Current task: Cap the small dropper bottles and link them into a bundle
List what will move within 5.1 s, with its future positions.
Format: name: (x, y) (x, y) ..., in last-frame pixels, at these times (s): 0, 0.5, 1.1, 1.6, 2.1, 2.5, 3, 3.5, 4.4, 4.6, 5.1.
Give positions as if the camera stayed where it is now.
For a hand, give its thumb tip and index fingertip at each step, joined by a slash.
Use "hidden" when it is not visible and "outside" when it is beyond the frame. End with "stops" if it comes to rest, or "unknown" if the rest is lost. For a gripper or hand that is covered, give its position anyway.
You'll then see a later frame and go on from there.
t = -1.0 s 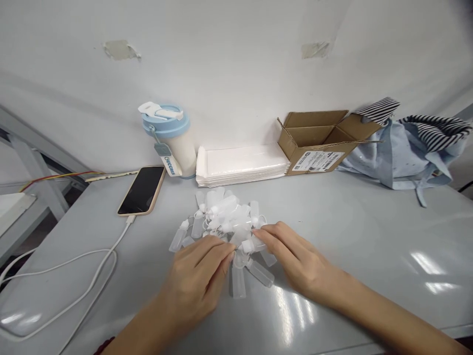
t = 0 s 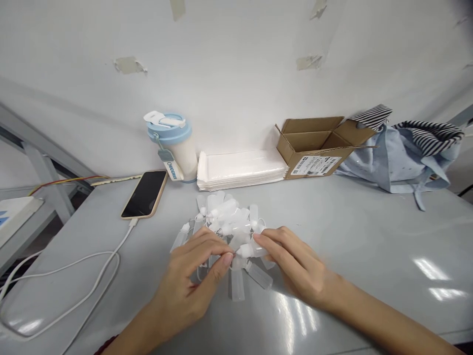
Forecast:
white bubble mailer: (242, 165) (242, 165) (242, 165) (236, 166) (235, 171) (261, 216) (299, 219) (298, 208) (293, 213) (295, 191) (291, 198)
small translucent dropper bottle: (252, 250) (252, 254) (255, 241) stops
left hand: (226, 254)/(234, 268) (229, 259)/(237, 272) (175, 221)/(172, 233) (194, 220)/(180, 244) (181, 204)/(192, 219) (211, 220)/(221, 220) (233, 219)/(234, 221) (212, 218)/(212, 216) (214, 222)/(221, 215) (211, 225)/(208, 219) (212, 243)/(204, 254)
right hand: (273, 249)/(255, 238) (268, 258)/(252, 245) (247, 180)/(241, 168) (241, 174)/(235, 168) (247, 186)/(238, 182) (268, 237)/(249, 212) (283, 232)/(271, 196) (290, 218)/(277, 193) (288, 225)/(276, 196) (296, 208)/(295, 177) (292, 213)/(287, 182)

